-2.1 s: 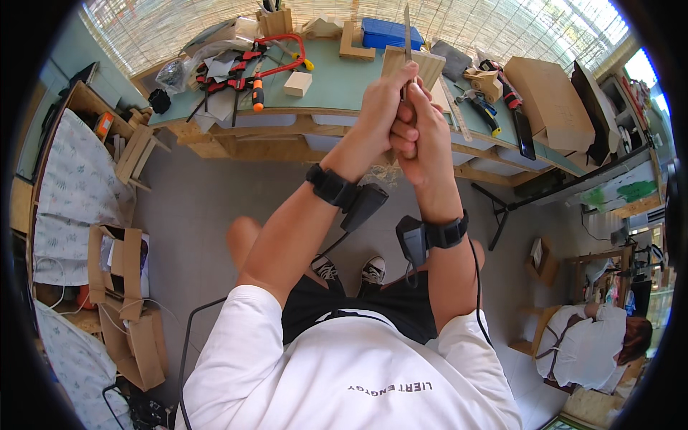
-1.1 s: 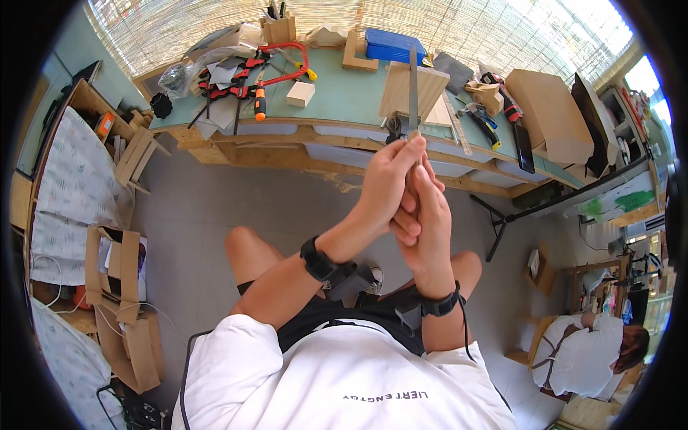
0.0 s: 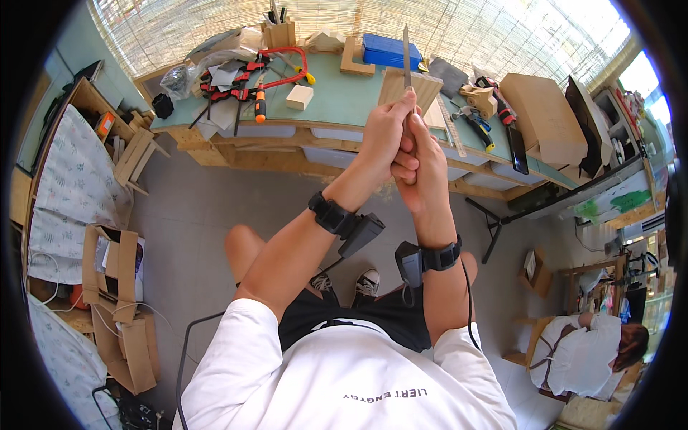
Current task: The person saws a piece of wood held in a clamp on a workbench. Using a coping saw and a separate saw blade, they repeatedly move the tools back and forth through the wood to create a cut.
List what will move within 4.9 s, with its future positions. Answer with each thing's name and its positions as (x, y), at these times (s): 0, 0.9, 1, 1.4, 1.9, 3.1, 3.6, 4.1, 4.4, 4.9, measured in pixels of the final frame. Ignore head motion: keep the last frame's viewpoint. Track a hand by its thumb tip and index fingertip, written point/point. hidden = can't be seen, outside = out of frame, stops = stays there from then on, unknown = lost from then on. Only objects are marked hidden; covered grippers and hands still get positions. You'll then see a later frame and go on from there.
wooden-handled straight saw: (407, 80) (406, 137) (404, 111) (409, 124) (408, 88) (409, 83) (408, 86) (403, 114) (409, 99) (407, 102)
left hand: (412, 95)/(419, 120) (406, 157)/(414, 181) (402, 132)/(410, 155) (410, 141)/(417, 162) (410, 105)/(415, 123) (409, 99)/(415, 116) (410, 99)/(414, 117) (398, 138)/(408, 150) (405, 119)/(413, 130) (403, 121)/(412, 130)
right hand: (420, 118)/(410, 118) (412, 183)/(399, 165) (411, 155)/(398, 141) (413, 169)/(403, 177) (412, 127)/(398, 117) (410, 124)/(397, 127) (409, 123)/(401, 136) (403, 149)/(387, 159) (411, 139)/(391, 144) (409, 131)/(393, 131)

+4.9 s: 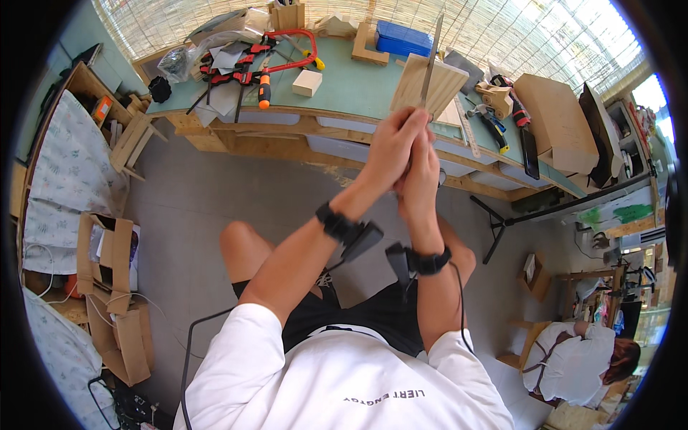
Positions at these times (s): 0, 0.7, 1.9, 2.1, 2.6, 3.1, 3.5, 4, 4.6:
wooden-handled straight saw: (425, 94) (414, 129) (421, 87) (419, 99) (424, 78) (427, 71) (417, 108) (417, 113) (414, 133)
left hand: (421, 113)/(429, 123) (407, 150)/(416, 161) (415, 109)/(422, 123) (414, 120)/(420, 135) (417, 100)/(423, 116) (418, 96)/(425, 112) (410, 130)/(416, 145) (412, 135)/(419, 150) (407, 153)/(416, 164)
right hand: (426, 125)/(407, 123) (408, 171)/(388, 175) (417, 131)/(413, 115) (412, 139)/(401, 126) (416, 122)/(402, 108) (421, 115)/(409, 101) (407, 152)/(401, 136) (414, 156)/(405, 140) (410, 161)/(403, 145)

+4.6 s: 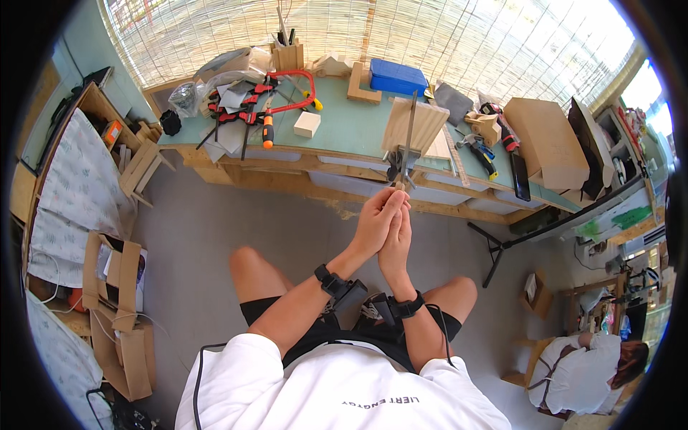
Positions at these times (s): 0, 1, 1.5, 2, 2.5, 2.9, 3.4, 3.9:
wooden-handled straight saw: (403, 169) (405, 158) (402, 167) (407, 145) (407, 140) (412, 120) (406, 169) (413, 120)
left hand: (397, 188)/(406, 197) (403, 176)/(408, 189) (397, 188)/(405, 199) (402, 163)/(411, 173) (404, 162)/(412, 170) (406, 140)/(413, 153) (403, 191)/(408, 208) (412, 135)/(420, 159)
right hand: (400, 195)/(394, 181) (403, 195)/(395, 179) (397, 207)/(392, 190) (403, 182)/(396, 168) (405, 181)/(396, 167) (407, 162)/(394, 154) (405, 218)/(388, 211) (417, 159)/(405, 157)

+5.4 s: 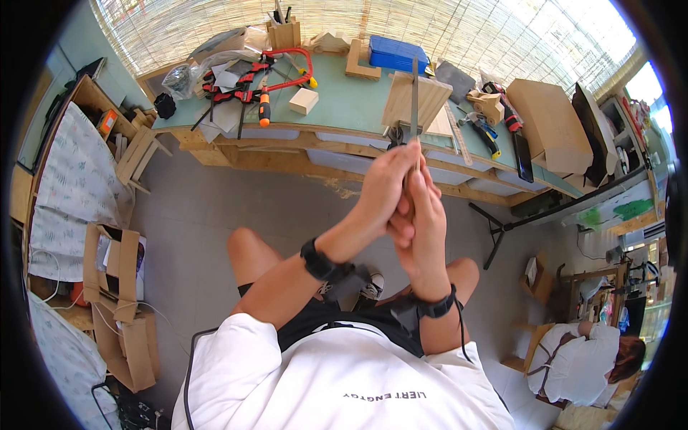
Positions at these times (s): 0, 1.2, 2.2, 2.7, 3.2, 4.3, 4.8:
wooden-handled straight saw: (414, 125) (414, 117) (416, 88) (411, 106) (408, 137) (408, 139) (407, 146)
left hand: (411, 139)/(422, 168) (412, 133)/(418, 158) (418, 108)/(421, 130) (413, 126)/(417, 147) (412, 154)/(416, 174) (409, 155)/(413, 174) (407, 164)/(410, 185)
right hand: (420, 169)/(408, 152) (415, 160)/(405, 143) (420, 130)/(404, 122) (414, 149)/(406, 133) (412, 177)/(401, 175) (410, 178)/(395, 178) (406, 187)/(397, 169)

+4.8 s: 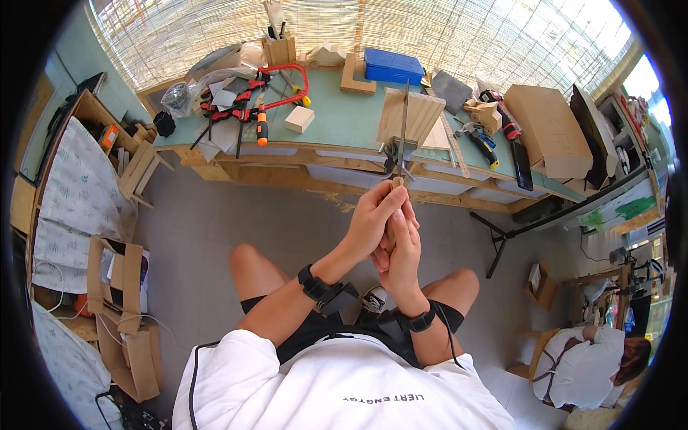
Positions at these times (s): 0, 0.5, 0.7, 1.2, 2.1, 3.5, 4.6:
wooden-handled straight saw: (400, 164) (407, 130) (362, 135) (466, 131) (456, 128) stops
red coping saw with orange handle: (282, 98) (282, 98) (282, 98) (282, 98) (393, 69) (416, 119) (352, 151)
left hand: (401, 182)/(405, 201) (408, 156)/(415, 167) (365, 169)/(365, 159) (302, 132)/(291, 125) (366, 142)/(356, 124) (406, 161)/(415, 165) (301, 73)/(305, 83)
right hand: (401, 204)/(392, 186) (406, 180)/(386, 175) (366, 190)/(365, 169) (452, 178)/(460, 163) (406, 177)/(397, 161) (412, 178)/(396, 184) (388, 212)/(392, 205)

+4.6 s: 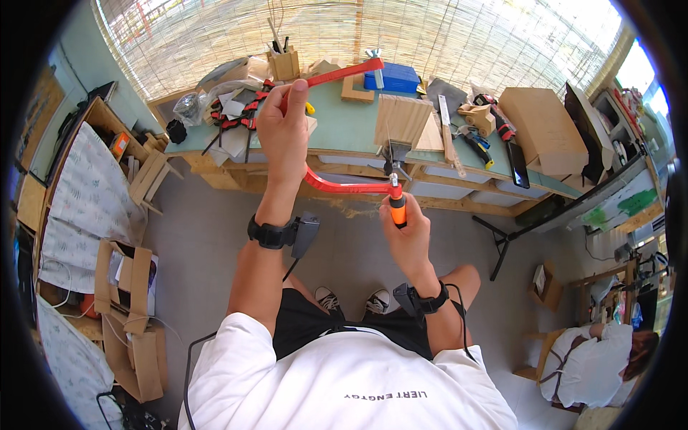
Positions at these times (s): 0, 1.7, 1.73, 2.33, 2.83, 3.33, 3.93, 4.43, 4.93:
red coping saw with orange handle: (349, 150) (352, 180) (347, 178) (410, 165) (364, 174) (357, 193) (422, 145) (362, 170) (345, 188)
left hand: (302, 82)/(306, 91) (349, 85)/(364, 94) (349, 83)/(362, 94) (352, 78)/(369, 79) (342, 79)/(365, 81) (351, 97)/(365, 96) (349, 85)/(357, 88) (338, 86)/(353, 80) (333, 89)/(348, 90)
right hand: (384, 207)/(389, 200) (406, 226)/(391, 235) (400, 227)/(389, 230) (421, 224)/(398, 242) (427, 230)/(411, 232) (425, 219)/(429, 212) (417, 221)/(417, 211) (429, 225)/(415, 223) (428, 223)/(422, 216)

